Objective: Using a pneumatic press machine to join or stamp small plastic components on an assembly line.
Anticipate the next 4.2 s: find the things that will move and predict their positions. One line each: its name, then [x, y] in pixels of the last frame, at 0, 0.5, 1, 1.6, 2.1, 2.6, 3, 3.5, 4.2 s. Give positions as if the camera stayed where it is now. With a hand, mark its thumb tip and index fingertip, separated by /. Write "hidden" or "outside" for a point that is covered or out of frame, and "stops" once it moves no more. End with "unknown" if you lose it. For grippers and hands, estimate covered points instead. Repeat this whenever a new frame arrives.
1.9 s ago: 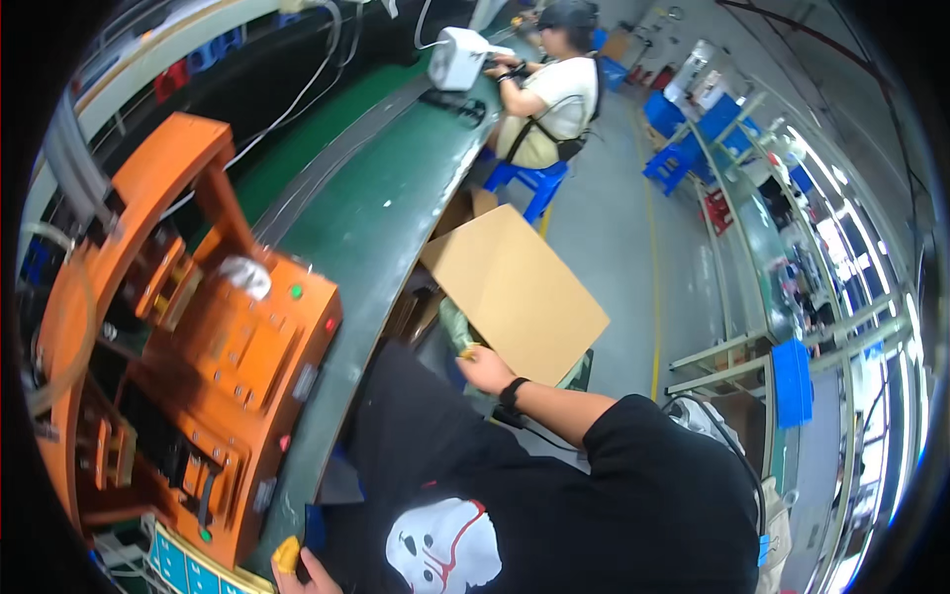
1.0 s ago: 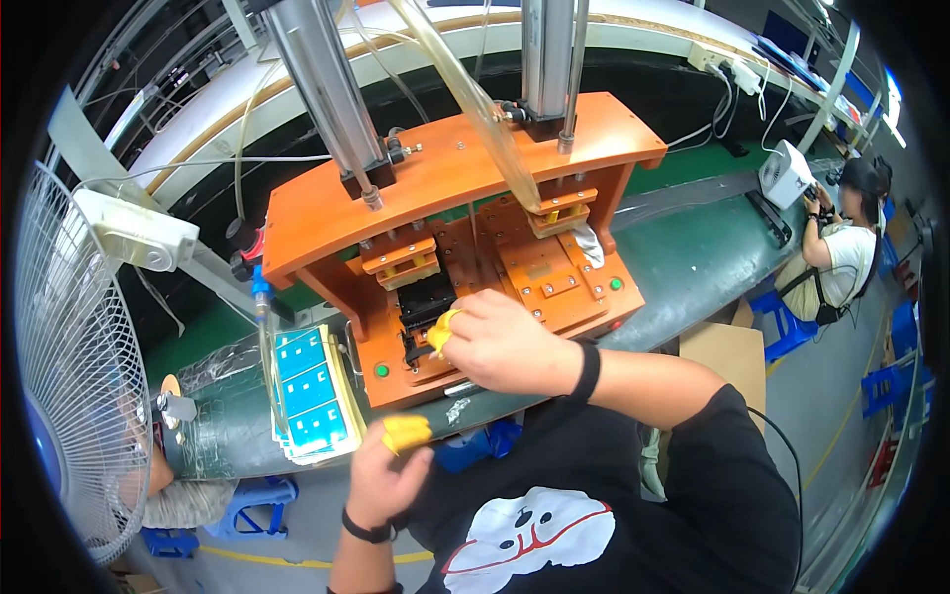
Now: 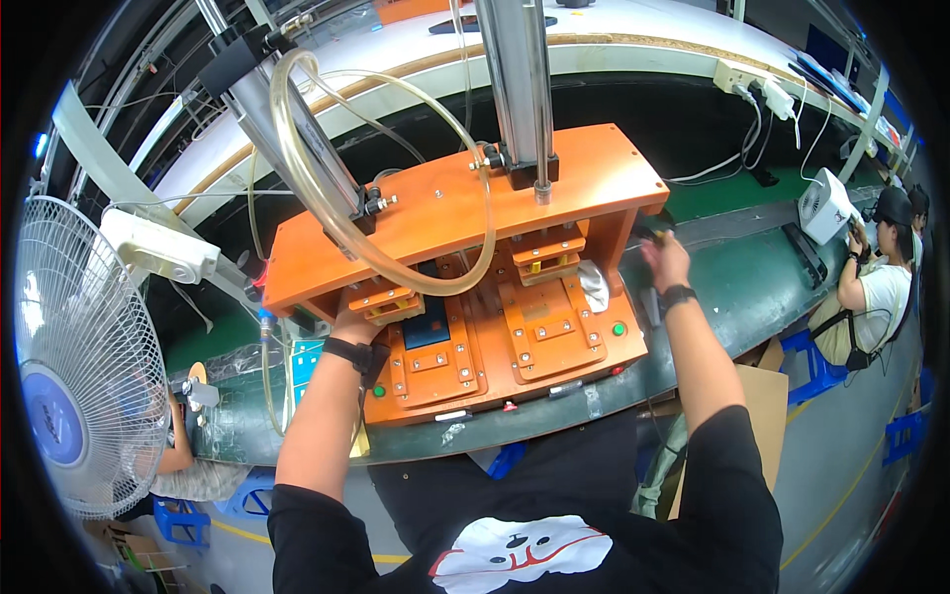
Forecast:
left hand: [392, 286]/[390, 270] [400, 302]/[397, 283] [412, 367]/[403, 342] [442, 407]/[402, 356] [447, 412]/[404, 362] [446, 412]/[396, 358] stops
right hand: [669, 228]/[657, 231] [661, 280]/[662, 284] [654, 339]/[673, 318] stops

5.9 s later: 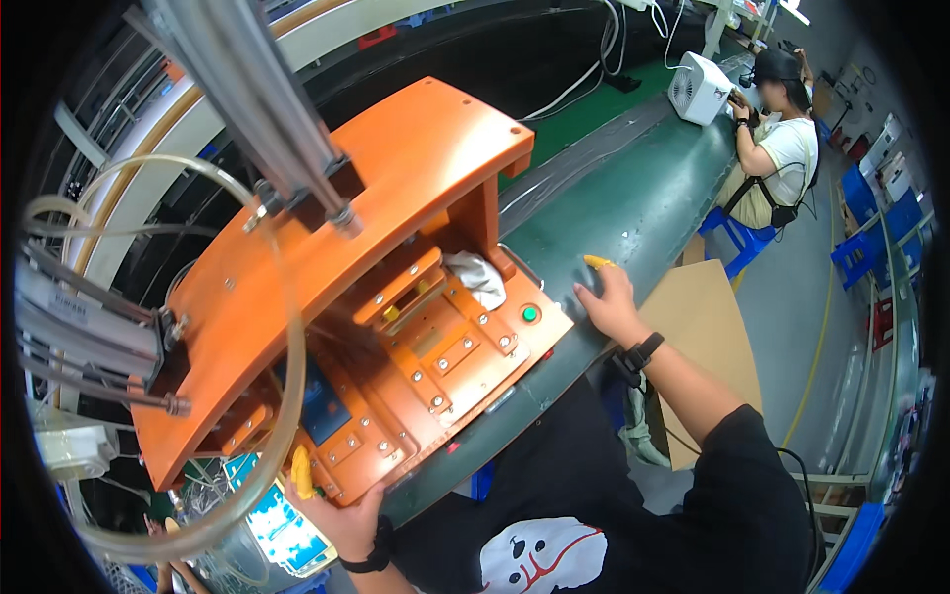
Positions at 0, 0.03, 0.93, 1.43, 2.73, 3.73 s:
black plastic frame part: hidden hidden [566, 187] [508, 436] [339, 388] [367, 405]
blue adhesive film: [285, 553] [285, 553] [285, 553] [285, 553] [285, 553] [251, 566]
left hand: [382, 483]/[300, 459] [380, 485]/[298, 460] [338, 508]/[306, 463] [307, 537]/[291, 530] [317, 535]/[297, 532] [240, 573]/[236, 572]
right hand: [577, 290]/[589, 263] [574, 282]/[585, 254] [578, 161]/[573, 157] [638, 549]/[617, 515] [376, 491]/[324, 455] [372, 568]/[351, 550]

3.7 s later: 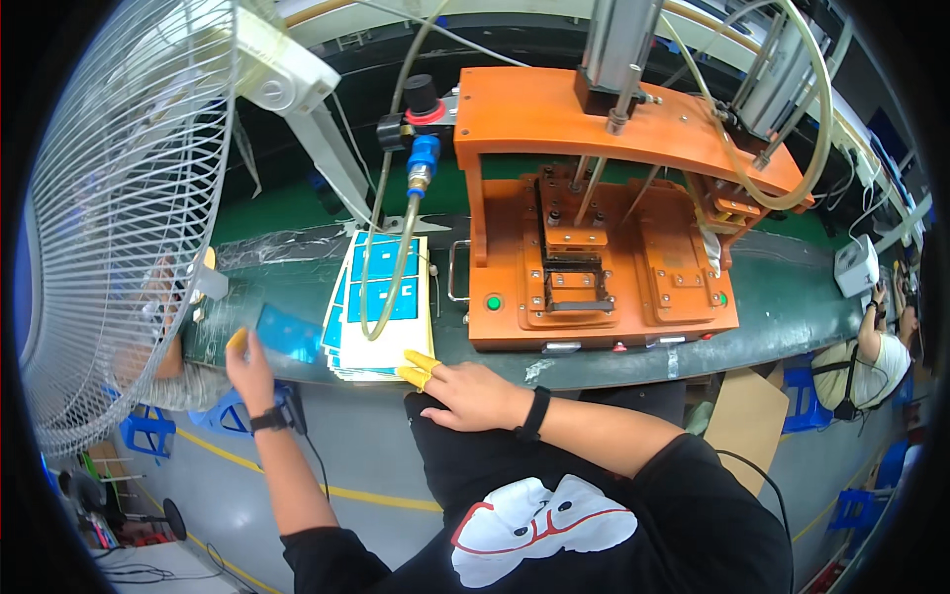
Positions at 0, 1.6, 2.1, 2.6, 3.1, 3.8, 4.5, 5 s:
black plastic frame part: [572, 275] [738, 283] hidden hidden hidden hidden hidden hidden
black plastic frame part: hidden hidden hidden hidden [774, 334] [575, 253] stops
blue adhesive film: [289, 333] [522, 246] [559, 253] [563, 244] [563, 244] hidden hidden hidden
blue adhesive film: [383, 300] [383, 300] [383, 300] [383, 300] [383, 300] [383, 300] [369, 294] [315, 287]
left hand: [256, 335]/[249, 331] [485, 203]/[483, 177] [501, 227]/[499, 197] [476, 303]/[469, 267] [418, 329]/[394, 314] [411, 311]/[391, 293] [375, 297]/[353, 280] [278, 286]/[264, 284]
right hand: [432, 414]/[427, 384] [780, 327]/[773, 323] [717, 207]/[717, 197] [746, 223]/[746, 210] [847, 368]/[841, 349] [578, 323]/[574, 302] [484, 380]/[478, 329] [403, 395]/[403, 365]

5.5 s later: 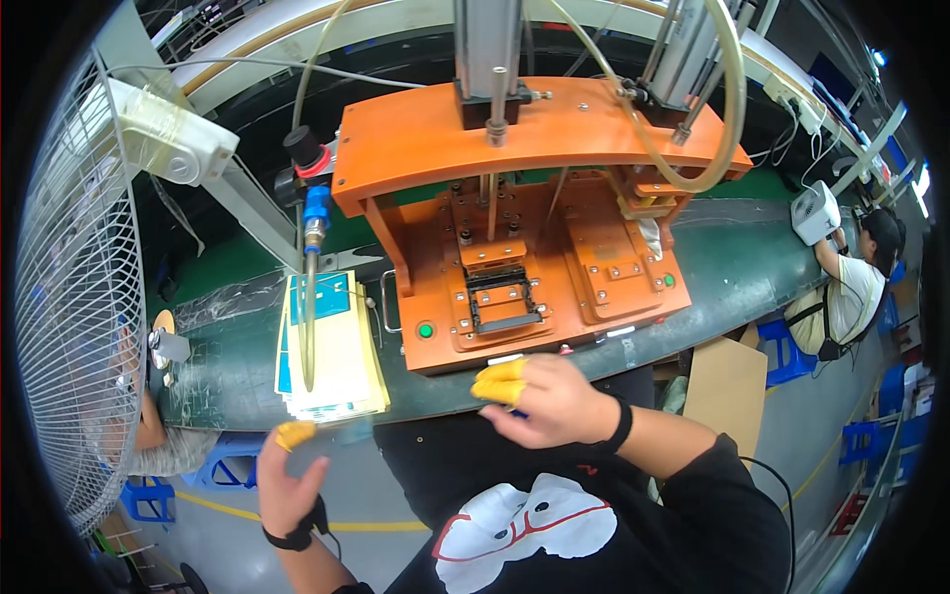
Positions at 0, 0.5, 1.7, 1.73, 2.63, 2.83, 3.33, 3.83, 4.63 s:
black plastic frame part: [496, 282] [497, 264] [632, 188] [629, 186] hidden hidden hidden hidden hidden
black plastic frame part: hidden hidden hidden hidden [720, 221] [766, 286] [520, 297] [485, 262] [495, 271]
blue adhesive film: [346, 432] [533, 416] [457, 254] [457, 255] [476, 267] [488, 255] hidden hidden hidden
left hand: [322, 462]/[309, 434] [449, 402]/[451, 365] [397, 236]/[398, 218] [391, 240]/[393, 222] [435, 219]/[435, 202] [446, 242]/[449, 224] [384, 411]/[357, 382] [383, 404]/[360, 384] [385, 417]/[371, 405]
right hand: [488, 413]/[480, 393] [514, 328]/[515, 312] [649, 185]/[644, 190] [632, 172]/[628, 182] [747, 224]/[739, 219] [813, 296]/[804, 284] [562, 384]/[559, 376] [498, 338]/[494, 285] [428, 400]/[421, 339]

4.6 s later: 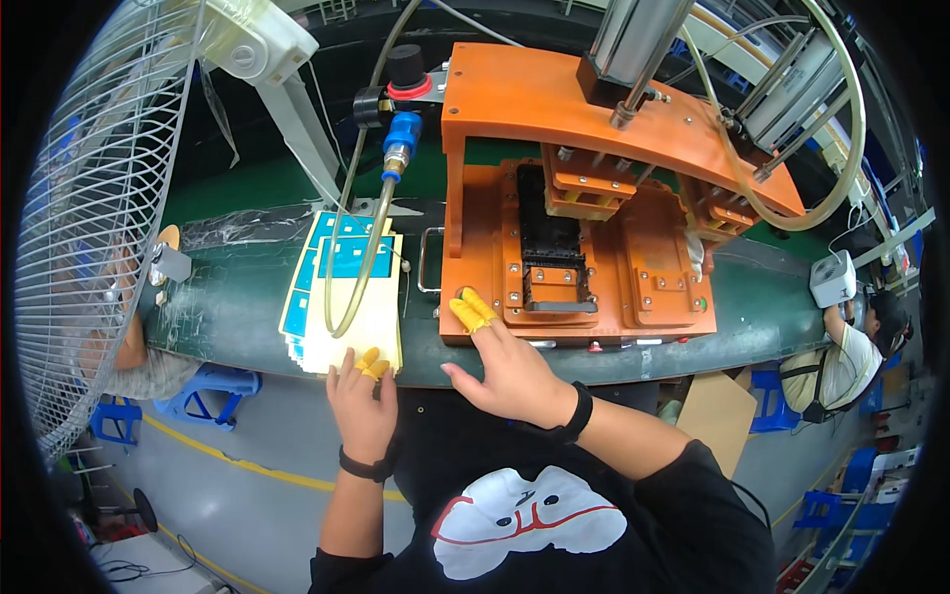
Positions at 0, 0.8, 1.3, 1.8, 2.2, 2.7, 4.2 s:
blue adhesive film: [356, 257] [361, 272] [372, 312] [406, 373] [437, 360] [486, 368] hidden
blue adhesive film: hidden hidden [313, 384] [314, 368] [334, 340] stops
yellow backing sheet: [353, 304] [355, 319] [380, 370] [440, 412] [464, 399] [554, 407] [638, 472]
yellow backing sheet: hidden hidden [319, 337] [337, 325] [338, 295] stops
left hand: [391, 379]/[380, 363] [351, 386]/[346, 372] [364, 431]/[335, 411] [304, 395]/[309, 381] [350, 390]/[341, 387] [467, 405]/[467, 391] [488, 400]/[493, 380]
right hand: [451, 370]/[459, 305] [419, 424]/[420, 398] [391, 348]/[380, 343] [456, 408]/[456, 404] [479, 388]/[470, 390] [525, 420]/[542, 421] [635, 483]/[620, 492]

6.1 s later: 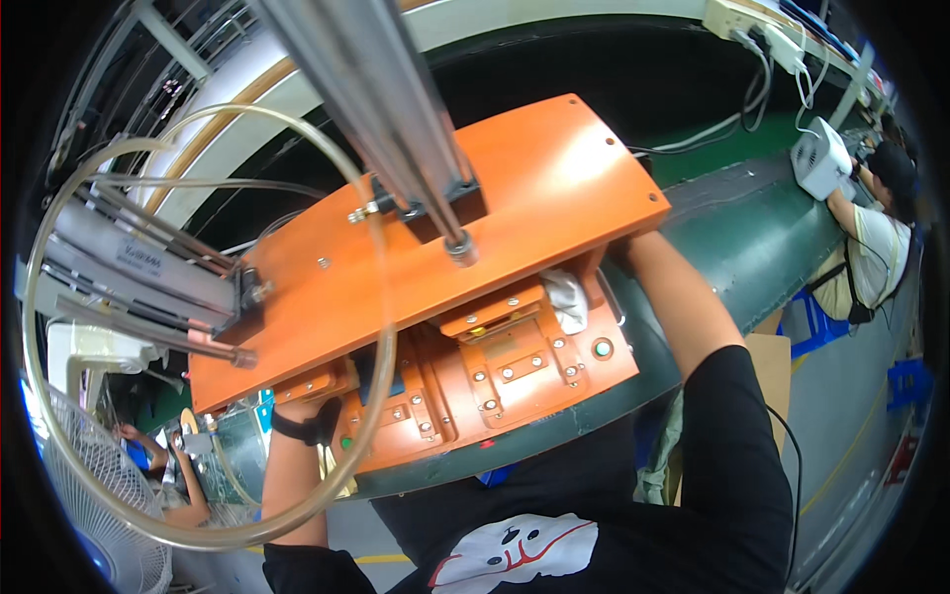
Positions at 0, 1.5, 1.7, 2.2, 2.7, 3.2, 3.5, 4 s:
black plastic frame part: hidden [356, 396] [354, 396] [366, 410] [366, 410] [366, 410] [366, 410] [365, 424]
blue adhesive film: [301, 483] [301, 483] [301, 483] [301, 483] [304, 482] [263, 469] [283, 510] [385, 489]
left hand: [348, 356]/[352, 341] [352, 481]/[328, 468] [356, 486]/[334, 474] [349, 490]/[331, 476] [334, 484]/[324, 474] [235, 473]/[226, 468] [291, 534]/[280, 519] [356, 464]/[345, 439]
right hand: [581, 188]/[573, 175] [415, 447]/[401, 440] [399, 447]/[387, 409] [376, 512]/[345, 483] [371, 520]/[364, 502] [375, 514]/[359, 497] [392, 502]/[366, 490] [434, 460]/[421, 451]

